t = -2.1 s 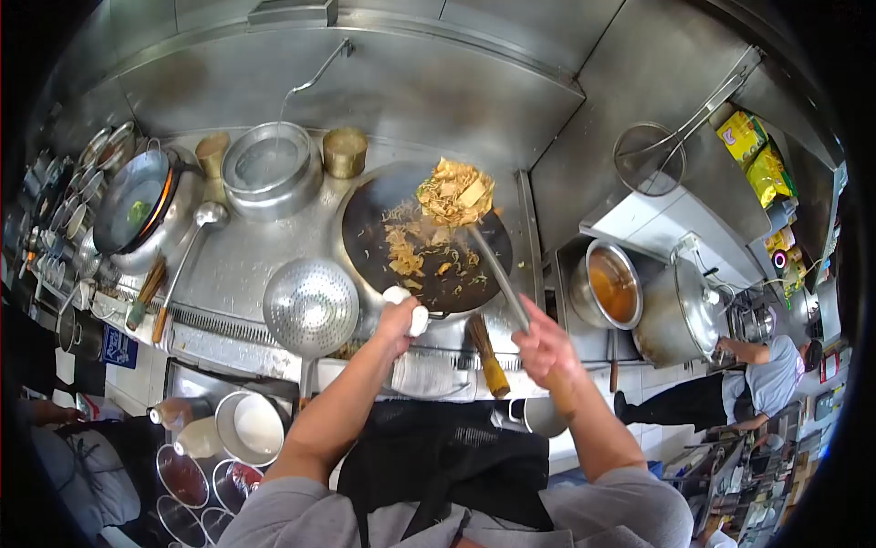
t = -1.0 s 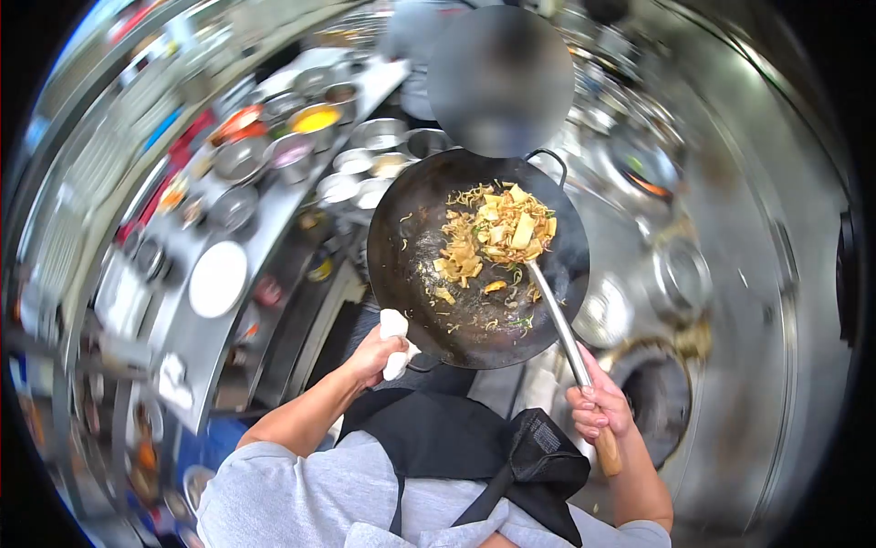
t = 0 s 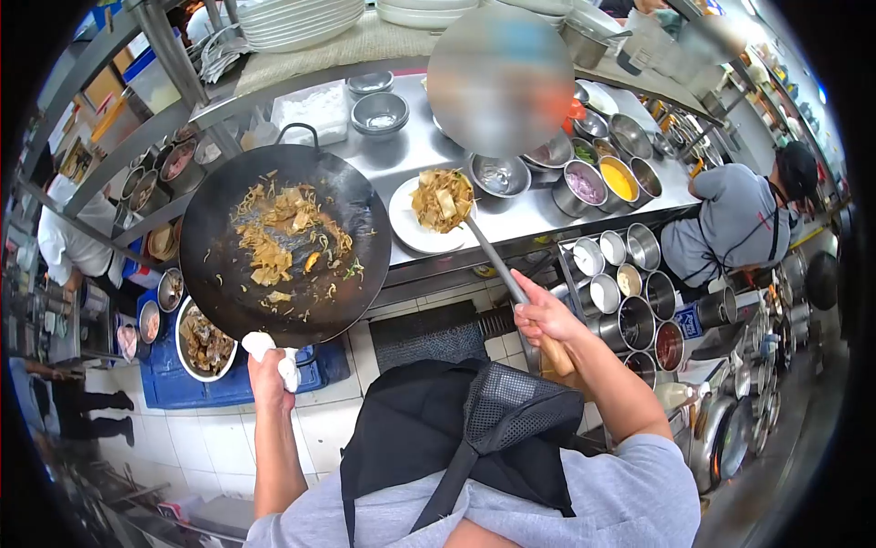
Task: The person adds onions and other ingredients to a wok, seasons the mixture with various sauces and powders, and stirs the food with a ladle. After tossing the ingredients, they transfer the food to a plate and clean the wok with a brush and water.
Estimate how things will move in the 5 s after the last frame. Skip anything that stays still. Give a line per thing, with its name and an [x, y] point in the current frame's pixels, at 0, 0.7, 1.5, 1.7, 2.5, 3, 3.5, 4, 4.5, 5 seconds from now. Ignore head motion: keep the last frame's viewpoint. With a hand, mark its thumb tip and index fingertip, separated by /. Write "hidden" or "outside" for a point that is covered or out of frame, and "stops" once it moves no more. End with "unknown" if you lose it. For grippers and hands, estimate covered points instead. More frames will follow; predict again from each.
black wok: [285, 244] [313, 258] [328, 252] [318, 250] [301, 234] [311, 220] [324, 210] [300, 203] [288, 213] [369, 192]
long steel ladle with wooden handle: [495, 260] [507, 229] [395, 214] [392, 262] [448, 229] [431, 233] [419, 205] [486, 195] [505, 211] [507, 228]
small white cloth: [274, 358] [313, 358] [349, 334] [330, 330] [320, 309] [322, 303] [330, 293] [311, 285] [294, 300] [320, 291]
stir-fried noodles and vegetables: [441, 200] [441, 220] stops
left hand: [280, 348]/[273, 334] [318, 342]/[312, 338] [354, 321]/[340, 316] [337, 315]/[327, 311] [327, 297]/[316, 295] [334, 286]/[320, 287] [340, 278]/[331, 277] [315, 273]/[302, 270] [301, 285]/[293, 281] [330, 278]/[325, 278]
right hand: [517, 306]/[512, 268] [544, 289]/[535, 246] [431, 269]/[420, 217] [486, 303]/[450, 271] [544, 261]/[509, 236] [521, 268]/[488, 245] [493, 259]/[469, 222] [576, 218]/[534, 200] [585, 232]/[550, 215] [552, 314]/[555, 288]

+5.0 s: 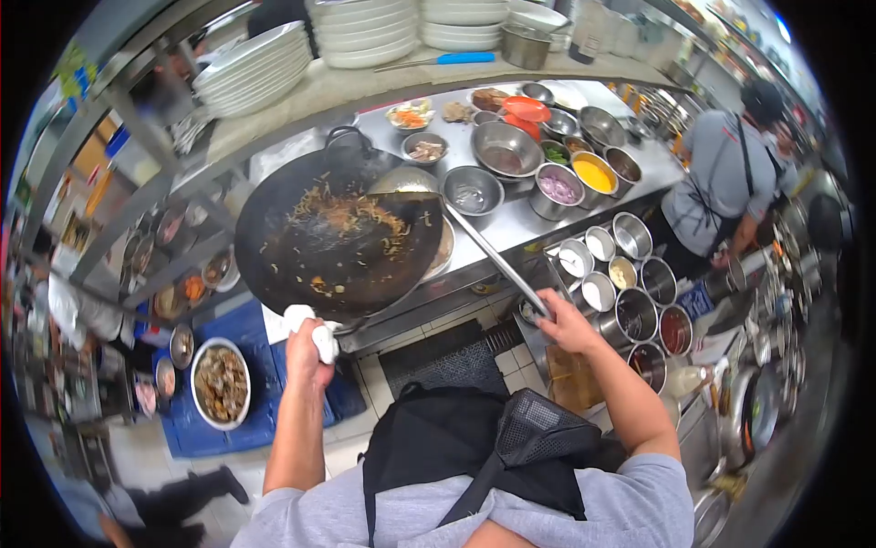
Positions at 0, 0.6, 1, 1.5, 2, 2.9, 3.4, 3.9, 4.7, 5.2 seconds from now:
black wok: [338, 234] [571, 327] [642, 501] outside stops
long steel ladle with wooden handle: [479, 244] [625, 437] outside outside outside outside [709, 538] outside outside outside
small white cloth: [312, 329] [474, 352] [600, 497] outside [603, 506] stops
left hand: [320, 316]/[316, 317] [489, 351]/[486, 348] [606, 504]/[607, 502] outside [599, 501]/[613, 503] [604, 492]/[625, 484] [534, 401]/[535, 388] [595, 478]/[594, 476] outside outside
right hand: [537, 319]/[536, 293] [563, 528]/[597, 499] outside outside outside outside [707, 544]/[703, 545] outside outside outside

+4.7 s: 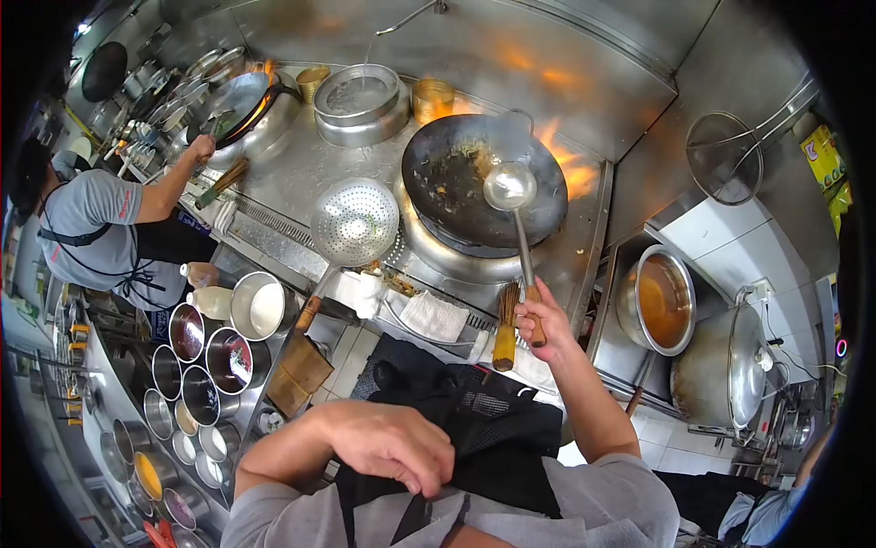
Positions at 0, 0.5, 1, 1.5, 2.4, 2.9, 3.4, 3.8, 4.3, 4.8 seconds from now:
long steel ladle with wooden handle: [523, 247] [514, 229] [536, 252] [380, 96] [473, 106] [502, 205] [537, 178] [510, 223] [457, 183] [422, 134]
perforated steel skimmer: [355, 222] [355, 222] [355, 222] [354, 221] [364, 135] [482, 140] [478, 116] [353, 159] [369, 208] [369, 208]
bamboo wok brush: [505, 326] [505, 326] [505, 326] [505, 326] [505, 326] [505, 326] [505, 326] [505, 326] [505, 326] [550, 307]
left hand: [417, 494]/[425, 488] outside [307, 340]/[295, 308] [326, 314]/[309, 294] [338, 241]/[333, 231] [462, 204]/[458, 203] [423, 205]/[416, 160] [329, 266]/[328, 253] [415, 245]/[409, 189] [395, 74]/[393, 91]
right hand: [526, 299]/[536, 272] [513, 307]/[532, 268] [538, 344]/[552, 302] [378, 131]/[393, 109] [496, 126]/[497, 120] [523, 247]/[519, 226] [528, 222]/[547, 204] [505, 287]/[521, 258] [486, 237]/[473, 219] [542, 318]/[548, 310]

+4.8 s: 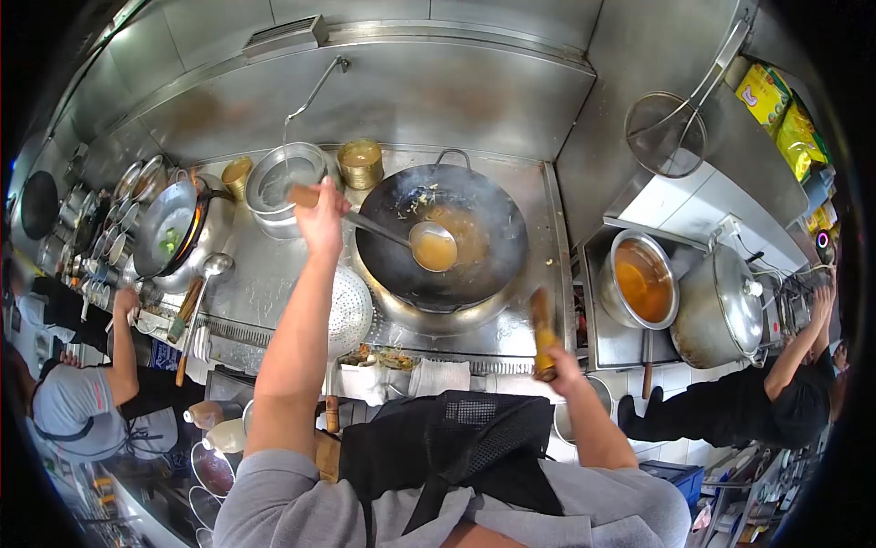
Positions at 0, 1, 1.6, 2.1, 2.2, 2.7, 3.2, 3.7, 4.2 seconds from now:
long steel ladle with wooden handle: [375, 229] [430, 197] [436, 280] [373, 254] [364, 251] [340, 241] [633, 295] [543, 361] [536, 360]
bamboo wok brush: [543, 334] [476, 223] [519, 173] [475, 190] [455, 234] [496, 241] [643, 322] [605, 359] [506, 284]
left hand: [327, 173]/[331, 192] [440, 117]/[431, 129] [449, 334]/[429, 332] [328, 259]/[329, 270] [303, 249]/[310, 262] [257, 235]/[270, 246] [668, 303]/[679, 272] [543, 421]/[560, 421] [358, 357]/[347, 337]
right hand: [540, 349]/[542, 336] [492, 228]/[495, 226] [546, 208]/[545, 170] [487, 238]/[490, 196] [485, 268]/[475, 226] [516, 281]/[516, 238] [624, 355]/[653, 326] [586, 409]/[616, 376] [525, 326]/[534, 288]

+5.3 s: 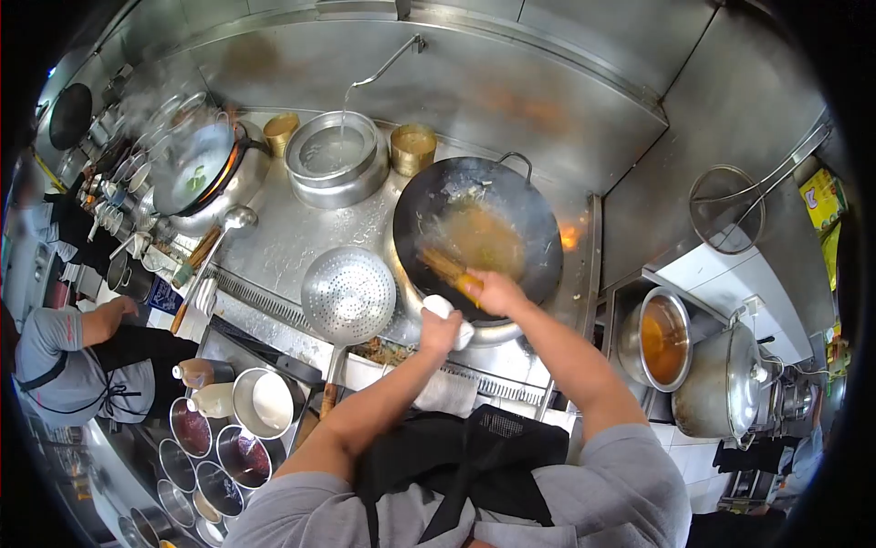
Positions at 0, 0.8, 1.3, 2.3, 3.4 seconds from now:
small white cloth: [448, 319] [332, 284] [400, 275] stops
bamboo wok brush: [452, 273] [506, 310] [457, 293] [450, 240] [486, 203]
left hand: [454, 310]/[442, 303] [337, 274]/[338, 277] [411, 277]/[384, 266] [417, 281]/[394, 269] [416, 281]/[392, 265]
right hand: [467, 283]/[469, 266] [522, 314]/[516, 298] [478, 301]/[477, 286] [458, 262]/[465, 248] [496, 229]/[504, 230]

